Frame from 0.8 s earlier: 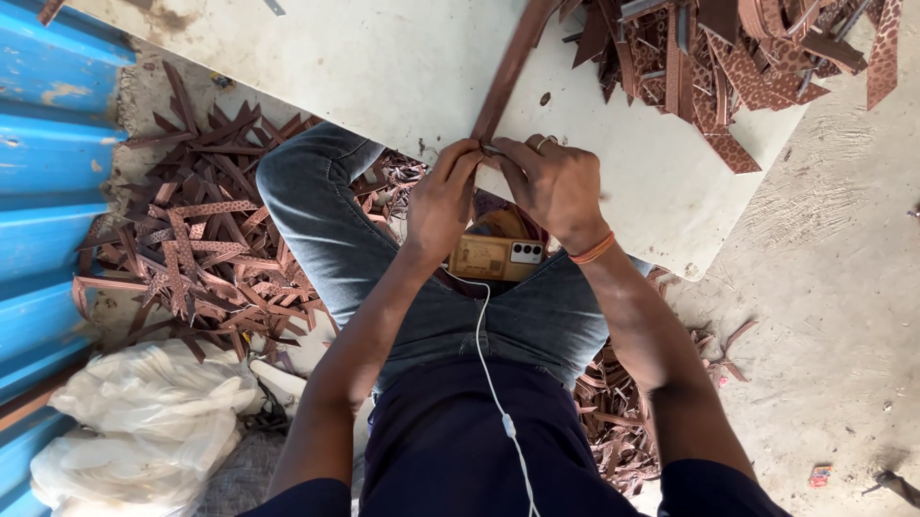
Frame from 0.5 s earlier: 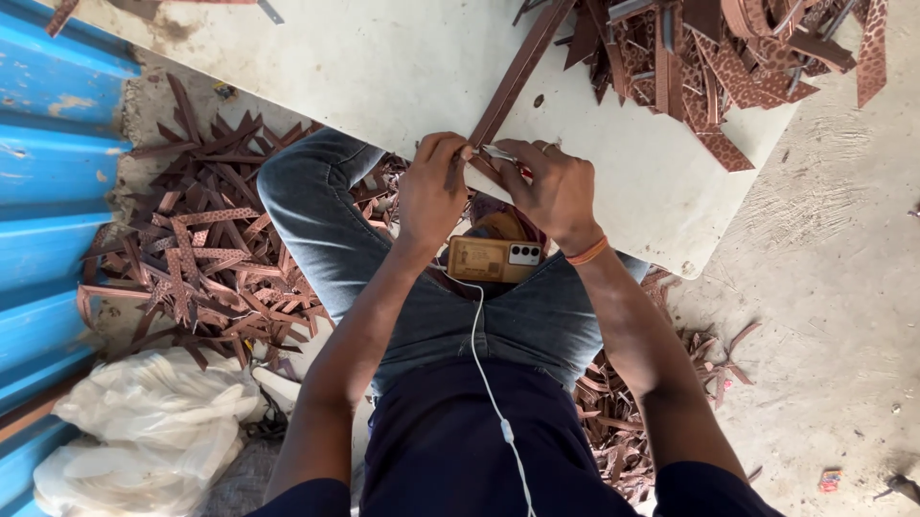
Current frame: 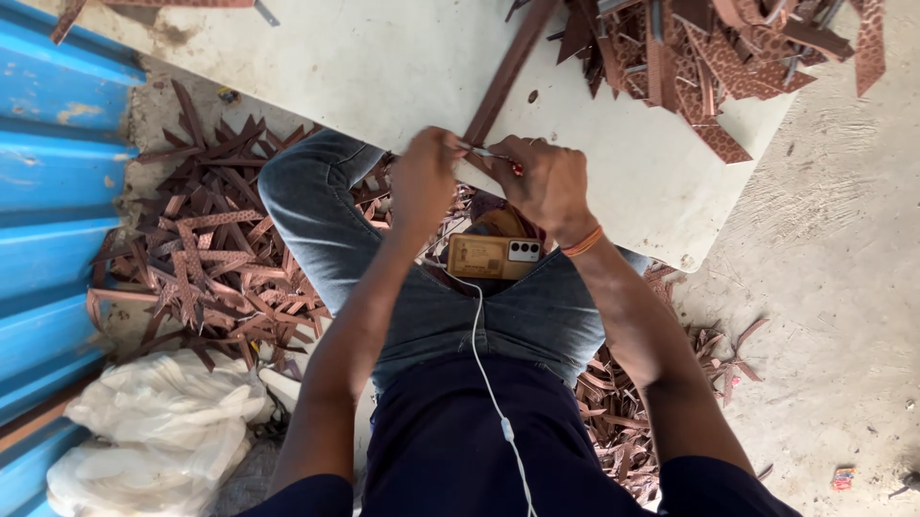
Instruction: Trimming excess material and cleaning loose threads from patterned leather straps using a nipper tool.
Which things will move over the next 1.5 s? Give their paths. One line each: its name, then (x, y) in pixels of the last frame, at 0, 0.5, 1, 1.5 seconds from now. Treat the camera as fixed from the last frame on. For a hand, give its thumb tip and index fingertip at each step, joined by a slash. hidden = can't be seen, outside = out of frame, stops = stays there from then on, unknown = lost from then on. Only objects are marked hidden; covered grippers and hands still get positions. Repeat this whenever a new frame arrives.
thin gray strip of excess material: hidden (449, 165) (439, 160) (411, 136)
left hand: (453, 133)/(454, 145) (458, 145)/(455, 145) (445, 143)/(442, 147) (403, 126)/(416, 133)

